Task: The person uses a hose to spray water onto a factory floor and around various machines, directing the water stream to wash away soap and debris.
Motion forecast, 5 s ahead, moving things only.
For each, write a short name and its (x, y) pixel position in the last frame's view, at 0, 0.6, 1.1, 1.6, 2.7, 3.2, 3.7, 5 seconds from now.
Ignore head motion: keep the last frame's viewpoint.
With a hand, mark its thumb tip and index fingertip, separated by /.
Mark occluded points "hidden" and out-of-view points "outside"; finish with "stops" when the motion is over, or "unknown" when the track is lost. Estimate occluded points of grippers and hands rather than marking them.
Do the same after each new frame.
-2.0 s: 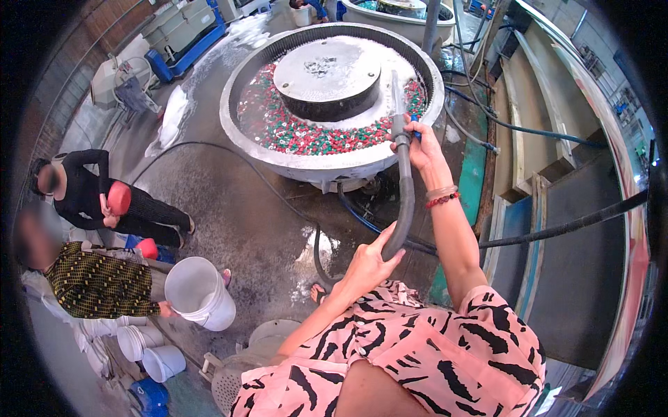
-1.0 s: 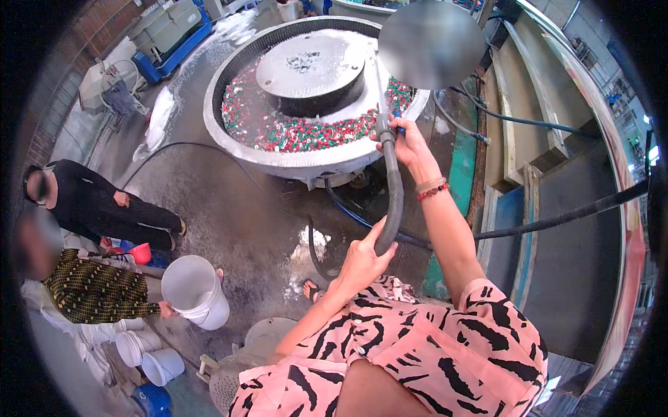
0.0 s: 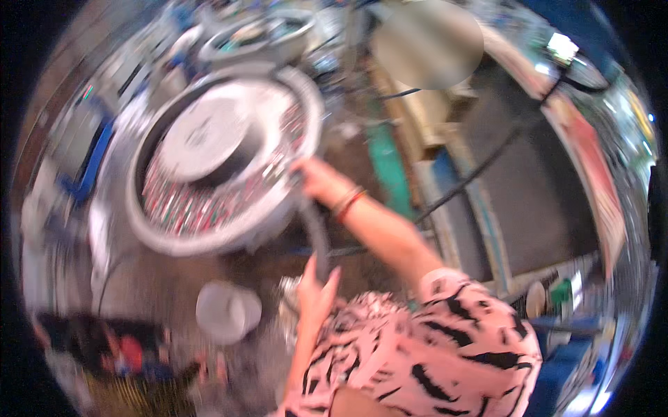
dark gray hose with blue-handled valve nozzle: (314, 224) (311, 218) (309, 223) (317, 219) (314, 220) (313, 217) (313, 218) (300, 238)
left hand: (336, 270)/(317, 251) (333, 270)/(314, 246) (336, 273)/(318, 256) (338, 269)/(324, 251) (339, 271)/(330, 254) (336, 271)/(326, 254) (336, 274)/(326, 258) (322, 281)/(311, 268)
right hand: (290, 165)/(286, 164) (284, 159)/(280, 158) (280, 164)/(275, 162) (290, 164)/(283, 159) (286, 163)/(281, 158) (285, 158)/(280, 155) (287, 161)/(282, 158) (268, 194)/(265, 194)

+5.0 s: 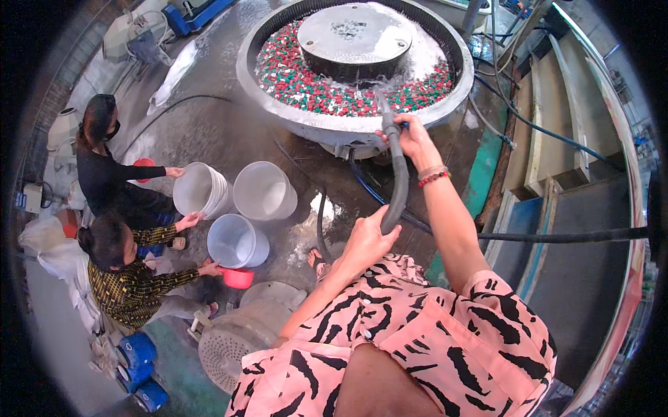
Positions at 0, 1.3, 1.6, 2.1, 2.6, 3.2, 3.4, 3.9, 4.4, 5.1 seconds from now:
dark gray hose with blue-handled valve nozzle: (401, 175) (438, 174) (429, 173) (427, 172) (434, 170) (403, 157) (378, 157) (321, 145) (295, 150) (297, 143)
left hand: (397, 227)/(395, 208) (422, 237)/(422, 214) (420, 233)/(423, 213) (417, 232)/(423, 209) (421, 228)/(427, 208) (395, 217)/(397, 194) (375, 213)/(376, 190) (314, 209)/(311, 192) (286, 210)/(285, 190) (286, 199)/(283, 179)
right hand: (396, 118)/(390, 116) (446, 107)/(439, 97) (433, 104)/(427, 94) (432, 107)/(426, 99) (441, 107)/(435, 99) (398, 101)/(392, 99) (370, 107)/(364, 107) (314, 98)/(309, 102) (292, 95)/(290, 98) (291, 89)/(288, 95)

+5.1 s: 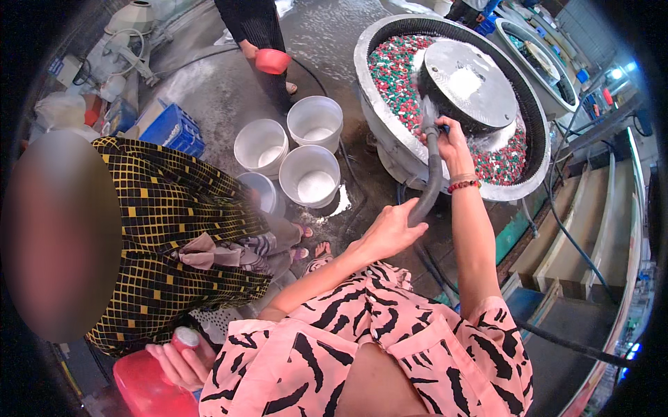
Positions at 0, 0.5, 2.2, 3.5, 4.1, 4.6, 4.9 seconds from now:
dark gray hose with blue-handled valve nozzle: (434, 175) (459, 220) (441, 146) (501, 230) (503, 242) (473, 231) (487, 228)
left hand: (425, 226)/(423, 205) (440, 272)/(441, 250) (414, 184)/(408, 181) (492, 273)/(491, 255) (487, 285)/(487, 267) (465, 274)/(465, 252) (472, 267)/(477, 247)
right hand: (438, 119)/(427, 121) (469, 166)/(462, 165) (469, 126)/(464, 127) (506, 184)/(501, 183) (526, 194)/(519, 182) (493, 196)/(495, 179) (503, 191)/(505, 177)

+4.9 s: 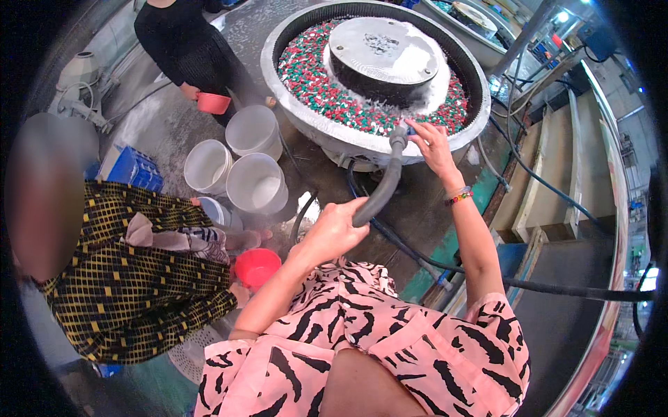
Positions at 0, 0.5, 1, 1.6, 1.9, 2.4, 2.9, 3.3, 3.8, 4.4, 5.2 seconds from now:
dark gray hose with blue-handled valve nozzle: (390, 179) (385, 173) (447, 214) (447, 224) (464, 227) (482, 202) (486, 185) (477, 201) (468, 223) (452, 221) (503, 176)
left hand: (368, 226)/(372, 203) (355, 216)/(360, 195) (415, 254)/(422, 233) (413, 255)/(423, 240) (437, 264)/(442, 251) (477, 230)/(480, 226) (483, 207)/(484, 203) (467, 235)/(471, 229) (445, 266)/(455, 258) (428, 259)/(439, 247) (471, 205)/(476, 195)
right hand: (411, 137)/(408, 121) (407, 113)/(409, 115) (497, 180)/(481, 166) (496, 199)/(483, 197) (498, 200)/(488, 208) (497, 222)/(491, 217) (471, 251)/(464, 248) (483, 245)/(479, 241) (483, 175)/(492, 175) (470, 184)/(471, 175) (520, 129)/(517, 131)

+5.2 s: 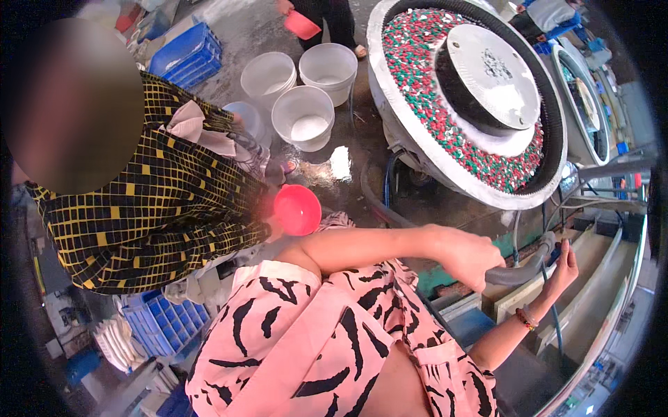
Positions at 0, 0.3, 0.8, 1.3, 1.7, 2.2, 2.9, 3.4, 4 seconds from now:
dark gray hose with blue-handled valve nozzle: (522, 274) (532, 225) (507, 146) (494, 99) (485, 95) (424, 54) (396, 41) (382, 69) (326, 47)
left hand: (476, 286)/(487, 278) (486, 237)/(493, 227) (473, 121)/(490, 111) (444, 81)/(445, 84) (438, 84)/(441, 85) (358, 52)/(371, 55) (327, 48)/(342, 43) (302, 58)/(340, 40) (276, 34)/(300, 24)
right hand: (566, 242)/(562, 241) (573, 187)/(570, 184) (537, 133)/(539, 137) (517, 103)/(517, 113) (508, 85)/(515, 95) (463, 46)/(474, 57) (442, 30)/(457, 22) (461, 42)/(467, 45) (400, 24)/(414, 29)

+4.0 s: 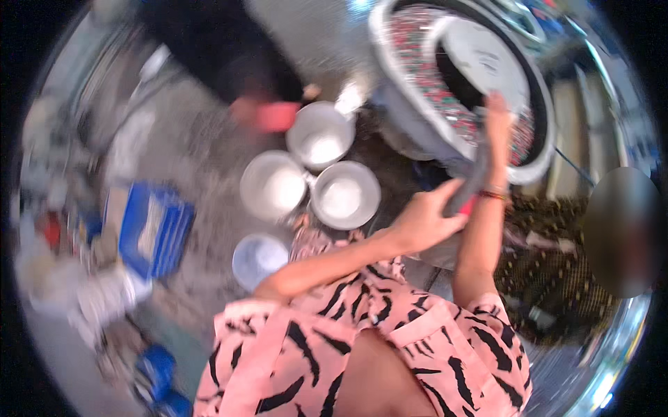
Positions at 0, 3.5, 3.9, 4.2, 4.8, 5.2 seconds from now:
dark gray hose with blue-handled valve nozzle: (475, 180) hidden outside outside (280, 8) outside
right hand: (495, 99)/(497, 93) outside (236, 17)/(247, 12) outside outside/(348, 15) outside

